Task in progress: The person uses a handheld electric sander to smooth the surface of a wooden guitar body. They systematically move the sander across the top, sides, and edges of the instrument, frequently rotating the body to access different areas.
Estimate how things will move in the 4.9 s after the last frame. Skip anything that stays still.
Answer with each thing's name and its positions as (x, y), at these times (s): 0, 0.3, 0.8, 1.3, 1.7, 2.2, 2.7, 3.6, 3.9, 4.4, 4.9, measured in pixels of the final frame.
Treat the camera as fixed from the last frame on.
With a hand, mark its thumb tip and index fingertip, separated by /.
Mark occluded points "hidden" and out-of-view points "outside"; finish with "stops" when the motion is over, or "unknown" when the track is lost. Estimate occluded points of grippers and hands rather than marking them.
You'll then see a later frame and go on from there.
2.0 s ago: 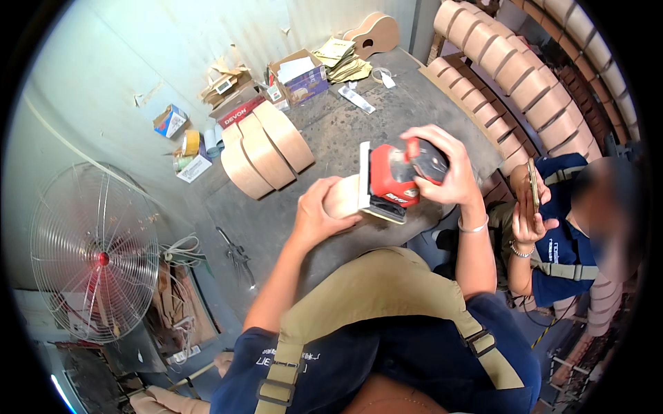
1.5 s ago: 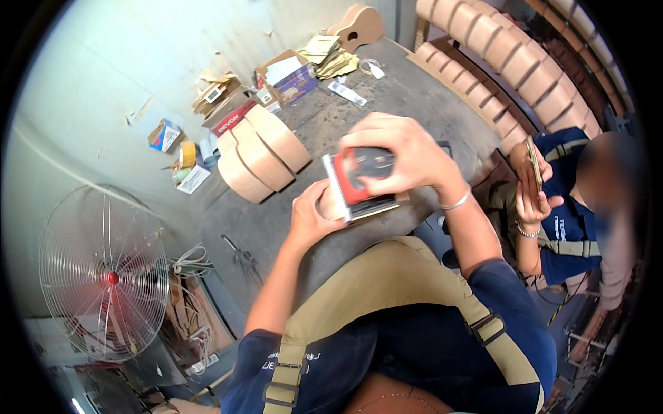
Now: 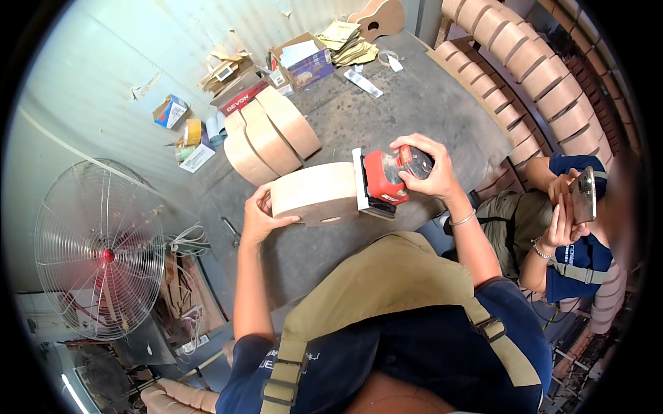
red and black electric sander: (387, 178) (365, 170) (396, 178) (437, 186) (442, 196) (396, 185) (394, 189) (380, 189) (392, 188) (386, 191) (377, 180)
pale wooden guitar body: (317, 194) (351, 207) (363, 196) (368, 182) (351, 189) (359, 196) (355, 197) (340, 198) (326, 202) (315, 203) (330, 193)
left hand: (298, 218)/(284, 183) (365, 200)/(349, 168) (375, 210)/(363, 180) (350, 208)/(337, 177) (326, 210)/(311, 179) (358, 212)/(346, 176) (356, 213)/(343, 175) (339, 218)/(319, 181) (310, 222)/(285, 191) (299, 223)/(275, 198) (325, 214)/(299, 180)
right hand: (400, 174)/(391, 146) (381, 165)/(367, 129) (395, 175)/(384, 144) (448, 179)/(450, 156) (451, 195)/(459, 170) (404, 187)/(400, 164) (399, 191)/(396, 170) (384, 191)/(378, 167) (398, 188)/(394, 169) (396, 194)/(396, 171) (388, 182)/(379, 160)

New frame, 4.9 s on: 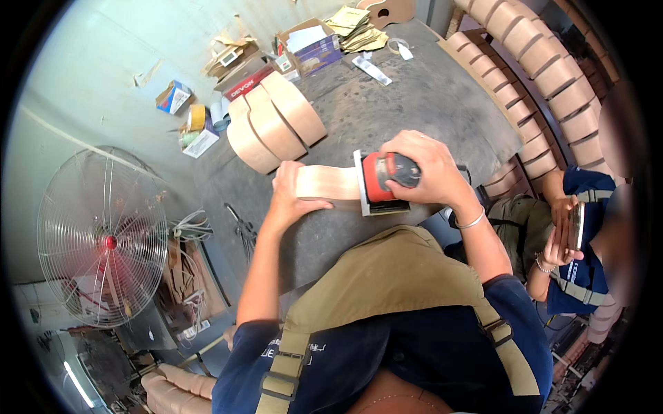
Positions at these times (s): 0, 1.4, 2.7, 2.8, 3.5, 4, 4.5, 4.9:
red and black electric sander: (384, 178) (449, 199) (391, 156) (391, 148) (394, 143) (399, 143) (387, 150) (405, 142)
pale wooden guitar body: (336, 185) (342, 203) (379, 191) (380, 187) (381, 184) (379, 185) (375, 190) (386, 176)
left hand: (329, 206)/(304, 171) (326, 163)/(349, 151) (388, 196)/(364, 182) (389, 197)/(364, 180) (394, 204)/(350, 162) (386, 201)/(355, 175) (382, 203)/(358, 181) (383, 203)/(361, 179)
right hand: (395, 180)/(388, 157) (454, 205)/(472, 189) (392, 162)/(392, 124) (389, 165)/(389, 125) (394, 153)/(395, 116) (401, 137)/(396, 107) (384, 143)/(374, 112) (409, 127)/(399, 122)

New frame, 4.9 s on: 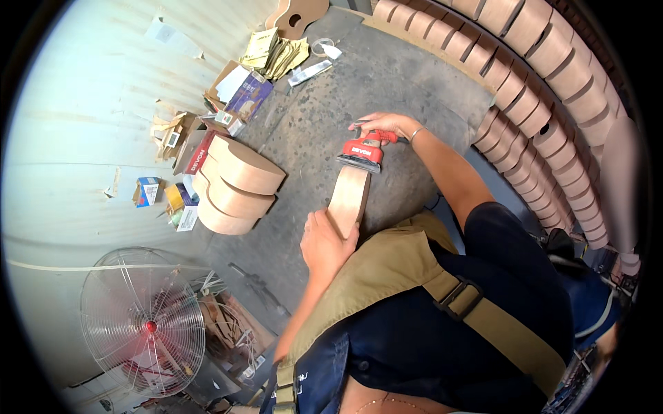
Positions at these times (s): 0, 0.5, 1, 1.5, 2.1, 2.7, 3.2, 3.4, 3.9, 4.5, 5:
red and black electric sander: (364, 148) (441, 150) (375, 196) (328, 230) (307, 233) (304, 244) (348, 229) (319, 245) (318, 249) (309, 258) (306, 258)
pale wooden guitar body: (349, 199) (371, 189) (339, 222) (317, 242) (321, 234) (316, 240) (316, 246) (312, 244) (291, 262) (286, 263) (285, 265)
left hand: (356, 227)/(326, 212) (373, 205)/(349, 175) (341, 244)/(319, 213) (325, 258)/(303, 232) (338, 243)/(315, 216) (331, 251)/(310, 221) (312, 269)/(293, 239) (322, 260)/(304, 228) (305, 270)/(281, 251) (302, 275)/(267, 256) (296, 276)/(260, 261)
right hand: (361, 133)/(350, 129) (450, 147)/(436, 114) (388, 197)/(350, 171) (340, 230)/(299, 211) (322, 234)/(279, 214) (317, 247)/(275, 227) (366, 231)/(335, 204) (329, 247)/(291, 226) (339, 251)/(308, 233) (324, 259)/(304, 247) (310, 264)/(293, 249)

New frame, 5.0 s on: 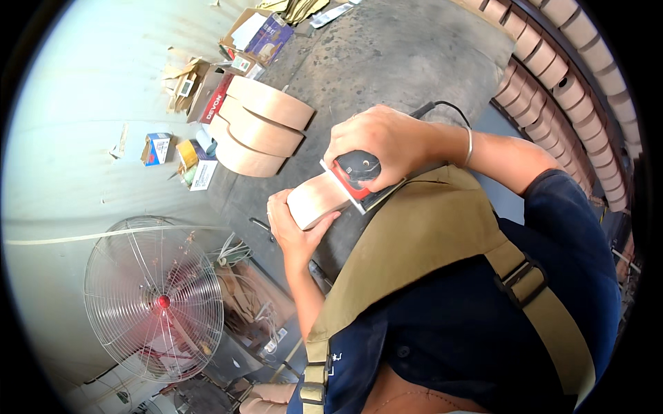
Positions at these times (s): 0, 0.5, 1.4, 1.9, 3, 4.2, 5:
red and black electric sander: (355, 176) (352, 173) (422, 139) (413, 111) (403, 60) (364, 149) (392, 163)
pale wooden guitar body: (322, 199) (321, 202) (314, 190) (396, 126) (413, 117) (403, 110) (404, 114)
left hand: (335, 213)/(293, 195) (331, 217)/(289, 201) (297, 213)/(279, 213) (384, 153)/(390, 155) (391, 155)/(396, 157) (374, 161)/(383, 156) (374, 166)/(381, 159)
right hand: (360, 183)/(340, 164) (361, 178)/(336, 164) (426, 130)/(422, 108) (423, 109)/(416, 75) (392, 61)/(387, 39) (355, 153)/(343, 122) (391, 184)/(370, 149)

